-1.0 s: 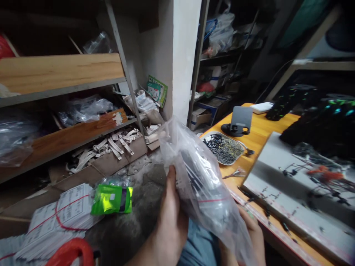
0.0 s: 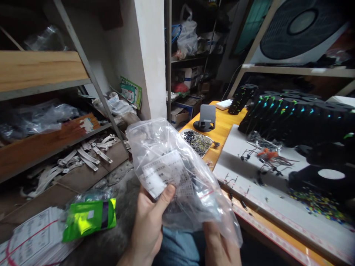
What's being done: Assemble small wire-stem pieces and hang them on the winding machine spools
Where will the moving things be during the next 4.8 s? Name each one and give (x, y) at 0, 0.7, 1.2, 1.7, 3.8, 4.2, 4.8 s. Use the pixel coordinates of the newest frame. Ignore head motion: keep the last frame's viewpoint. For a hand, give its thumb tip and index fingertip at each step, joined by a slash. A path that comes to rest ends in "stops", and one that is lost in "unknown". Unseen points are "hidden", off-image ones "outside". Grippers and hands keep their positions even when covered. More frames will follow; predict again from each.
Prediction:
left hand: (173, 182)/(159, 167) (175, 182)/(168, 169) (171, 180)/(162, 168) (171, 179)/(162, 167) (152, 178)/(160, 170) stops
right hand: (205, 215)/(207, 186) (216, 203)/(209, 184) (221, 201)/(209, 183) (217, 204)/(208, 186) (208, 206)/(207, 185) unknown

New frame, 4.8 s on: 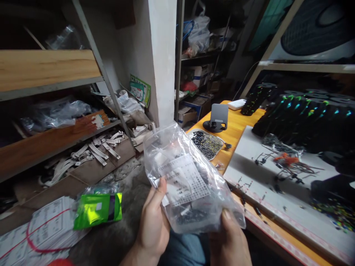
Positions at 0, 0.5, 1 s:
left hand: (164, 177)/(169, 168) (164, 179)/(167, 169) (165, 180)/(162, 167)
right hand: (223, 206)/(216, 190) (218, 215)/(215, 209) (217, 210)/(208, 201)

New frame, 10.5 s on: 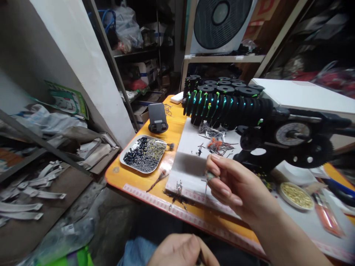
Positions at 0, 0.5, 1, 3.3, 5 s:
thin wire-stem piece: (206, 186) (210, 181) (207, 180) (208, 175) (209, 175)
right hand: (209, 155)/(217, 174) (210, 157)/(197, 167) (212, 147)/(228, 169) (208, 148)/(201, 164) (212, 143)/(220, 166)

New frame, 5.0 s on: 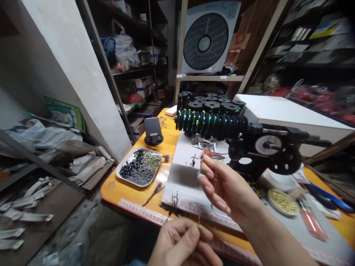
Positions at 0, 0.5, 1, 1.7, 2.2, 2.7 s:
thin wire-stem piece: (200, 185) (204, 163) (204, 168) (215, 194) (213, 193) (213, 196)
left hand: (197, 222)/(209, 238) (190, 232)/(191, 203) (184, 208)/(190, 195) (212, 201)/(221, 234) (203, 233)/outside (210, 248)/(232, 247)
right hand: (201, 155)/(209, 176) (207, 154)/(201, 148) (208, 153)/(205, 168) (214, 167)/(223, 192) (214, 167)/(224, 189) (212, 170)/(206, 186)

